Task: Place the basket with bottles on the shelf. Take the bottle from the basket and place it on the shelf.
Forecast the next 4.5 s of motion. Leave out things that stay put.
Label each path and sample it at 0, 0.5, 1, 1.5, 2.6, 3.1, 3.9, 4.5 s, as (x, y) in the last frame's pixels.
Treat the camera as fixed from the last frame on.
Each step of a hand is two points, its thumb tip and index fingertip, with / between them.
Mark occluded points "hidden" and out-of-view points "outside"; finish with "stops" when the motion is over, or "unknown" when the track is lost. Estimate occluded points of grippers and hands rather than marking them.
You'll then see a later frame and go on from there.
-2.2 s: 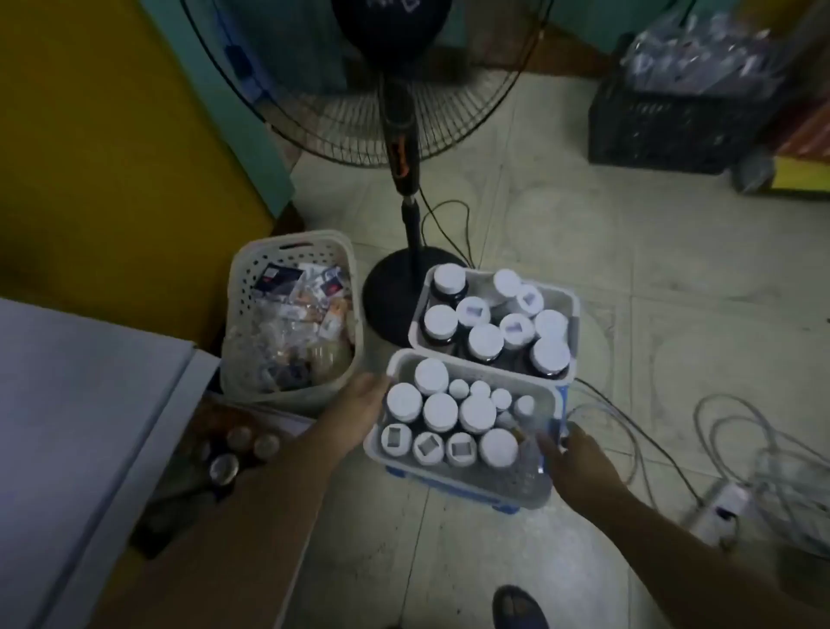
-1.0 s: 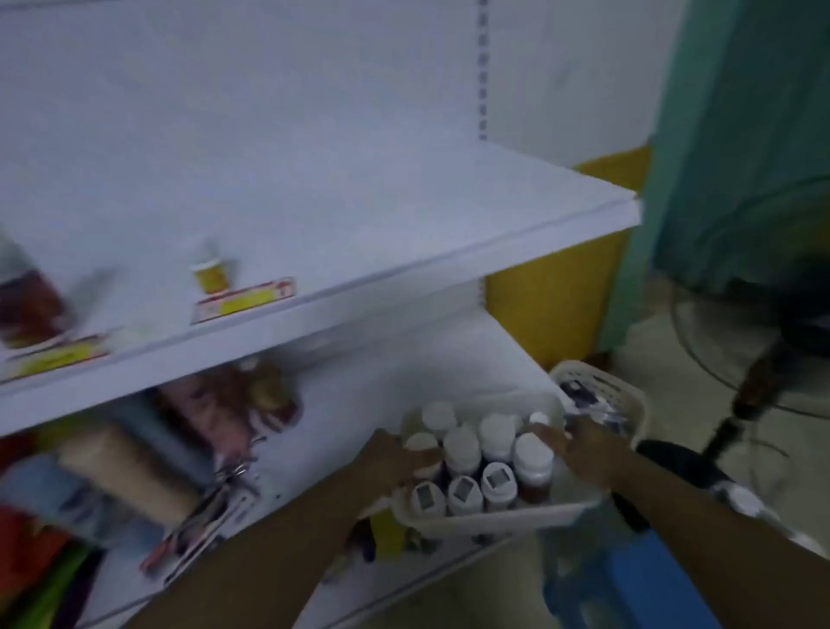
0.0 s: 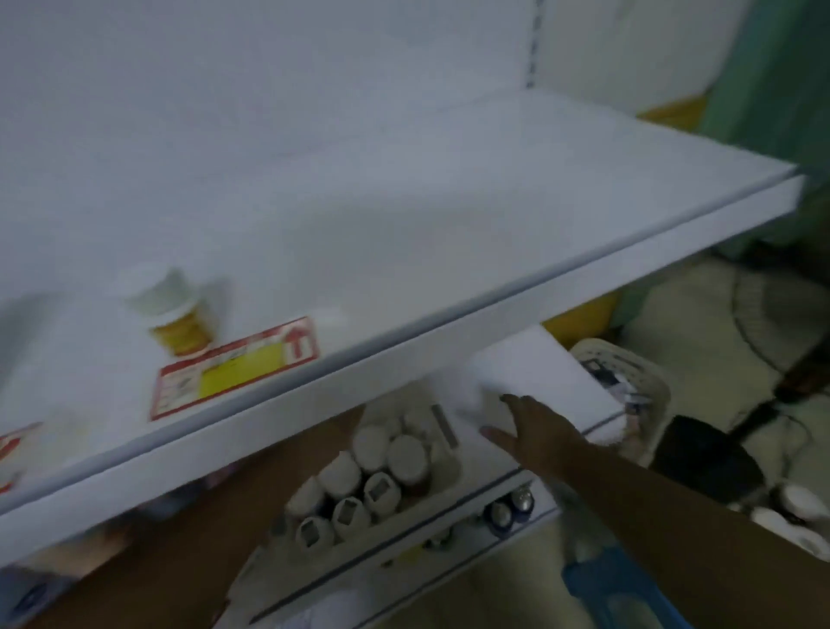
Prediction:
white plastic basket with grey handles: (791, 521) (791, 521) (823, 578) (800, 583) (530, 395) (521, 411) stops
dark bottle with pink label: outside outside outside outside outside (761, 530) (596, 401) outside
dark bottle with pink label: outside outside outside outside outside (579, 401) (575, 356) (435, 516)
left hand: (379, 409)/(356, 419) (811, 503)/(789, 452) (804, 511)/(782, 499) (800, 559)/(751, 491) unknown
right hand: (479, 424)/(503, 392) outside outside outside (564, 354)/(582, 352) (563, 351)/(577, 330) (635, 348)/(626, 316) outside/(415, 563)

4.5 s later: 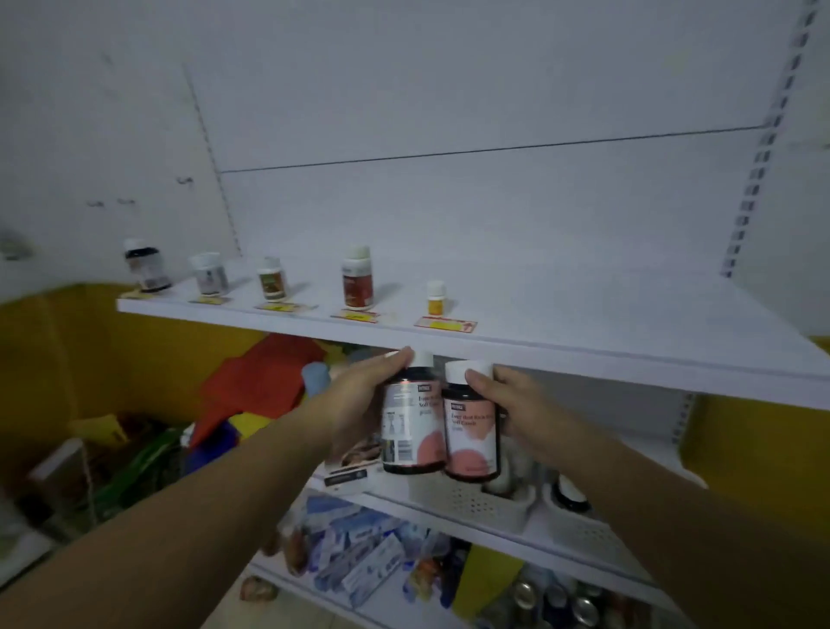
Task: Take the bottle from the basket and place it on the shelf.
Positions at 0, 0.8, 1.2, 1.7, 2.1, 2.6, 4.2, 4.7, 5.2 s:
dark bottle with pink label: (412, 415) (45, 371) (43, 318) (53, 228) (114, 208) (160, 244) hidden hidden hidden
dark bottle with pink label: (471, 421) (118, 348) (95, 298) (105, 241) (145, 261) (152, 264) hidden hidden hidden
dark bottle with pink label: outside outside outside outside outside outside outside outside (569, 495)
left hand: (411, 354)/(428, 362) (46, 329)/(74, 329) (32, 280)/(62, 278) (36, 195)/(52, 196) (101, 182)/(104, 180) (161, 244)/(175, 238) (425, 445)/(463, 424) (513, 449)/(537, 433) (561, 461)/(569, 449)
right hand: (464, 374)/(450, 375) (83, 300)/(96, 306) (66, 266)/(88, 266) (110, 231)/(129, 228) (149, 250)/(163, 245) (152, 252)/(161, 240) (431, 479)/(492, 444) (548, 498)/(582, 472) (552, 489)/(576, 468)

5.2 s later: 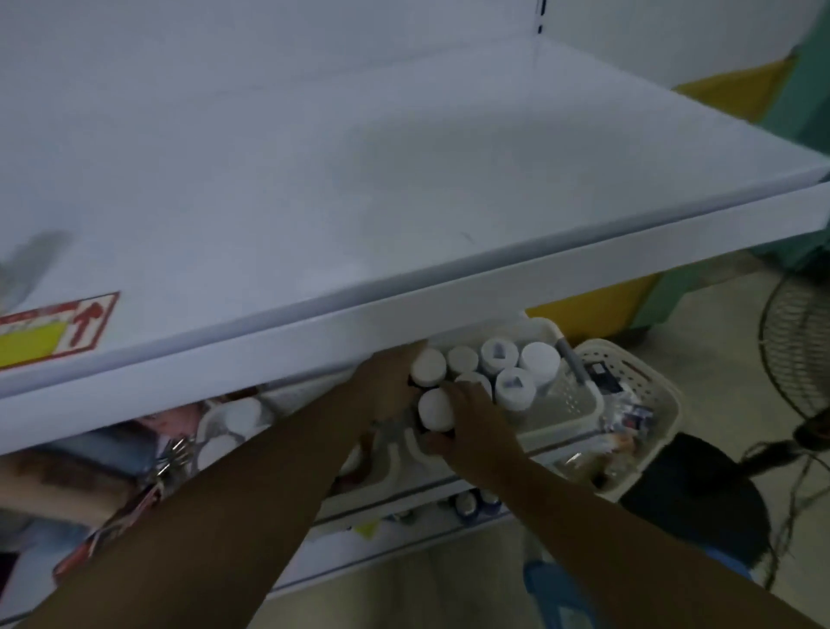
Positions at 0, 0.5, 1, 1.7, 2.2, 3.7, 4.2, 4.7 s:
dark bottle with pink label: (428, 368) (411, 351) outside hidden hidden outside hidden hidden
dark bottle with pink label: (437, 412) (448, 404) (334, 612) hidden hidden outside outside outside
left hand: (421, 382)/(423, 357) (403, 362)/(404, 342) (176, 571)/(161, 520) unknown
right hand: (424, 431)/(440, 382) (428, 413)/(443, 378) (314, 500)/(318, 490) unknown

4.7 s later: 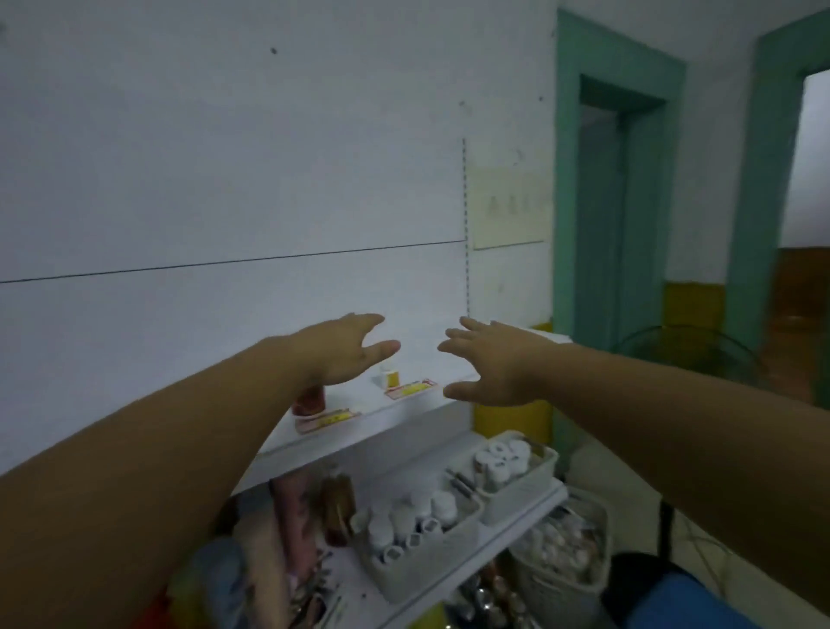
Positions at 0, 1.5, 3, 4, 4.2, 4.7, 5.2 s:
white bottle with grey label: hidden (501, 466) (308, 488) outside outside outside hidden
white bottle with grey label: hidden (516, 462) (353, 455) (21, 405) (26, 452) (18, 474) hidden
left hand: (398, 342)/(382, 315) (509, 463)/(496, 463) (303, 439)/(294, 441) outside outside outside (176, 323)/(147, 301)
right hand: (440, 386)/(434, 337) (515, 466)/(508, 451) (340, 405)/(306, 433) outside/(5, 367) outside/(16, 420) outside/(20, 433) (213, 367)/(222, 314)

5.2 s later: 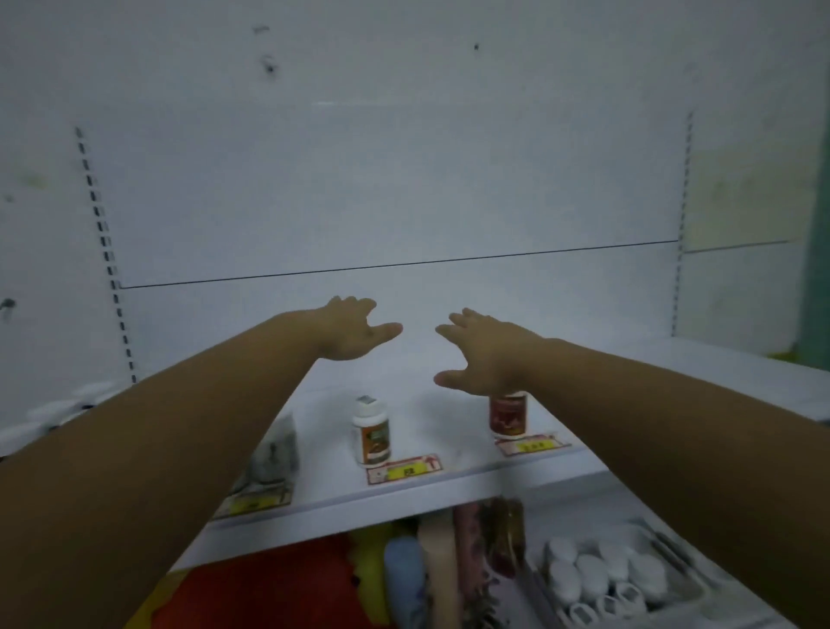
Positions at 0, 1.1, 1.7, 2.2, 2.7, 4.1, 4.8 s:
white bottle with grey label: (718, 528) (718, 528) (721, 530) (724, 532) (734, 526) (504, 552) (208, 340)
white bottle with grey label: (746, 536) (746, 536) hidden hidden (749, 537) (517, 525) (293, 355)
left hand: (399, 323)/(370, 299) (744, 541)/(719, 513) unknown
right hand: (432, 372)/(436, 317) (828, 571)/(804, 537) unknown

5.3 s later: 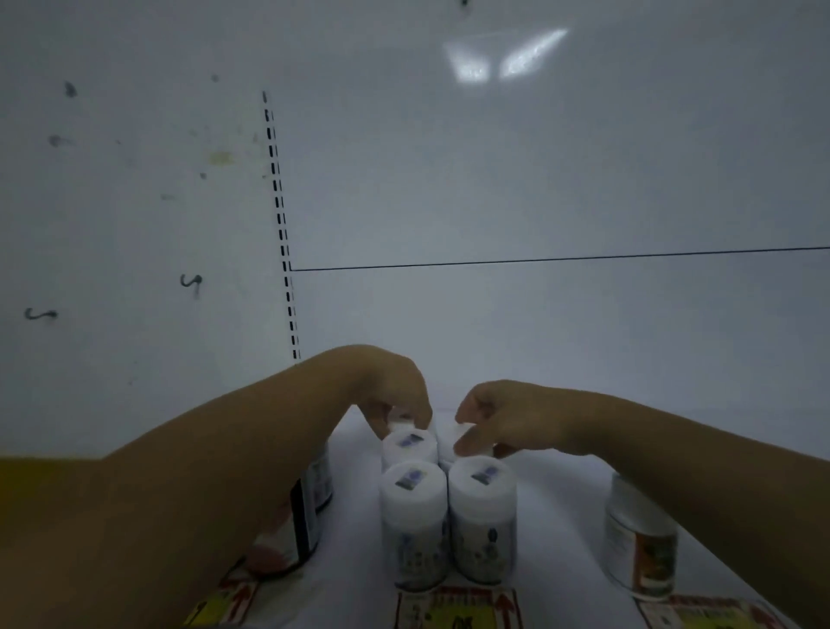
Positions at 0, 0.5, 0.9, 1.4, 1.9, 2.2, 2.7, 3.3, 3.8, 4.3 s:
left hand: (419, 427)/(419, 413) (541, 315)/(520, 280) outside unknown
right hand: (452, 448)/(454, 423) (559, 367)/(571, 317) outside unknown

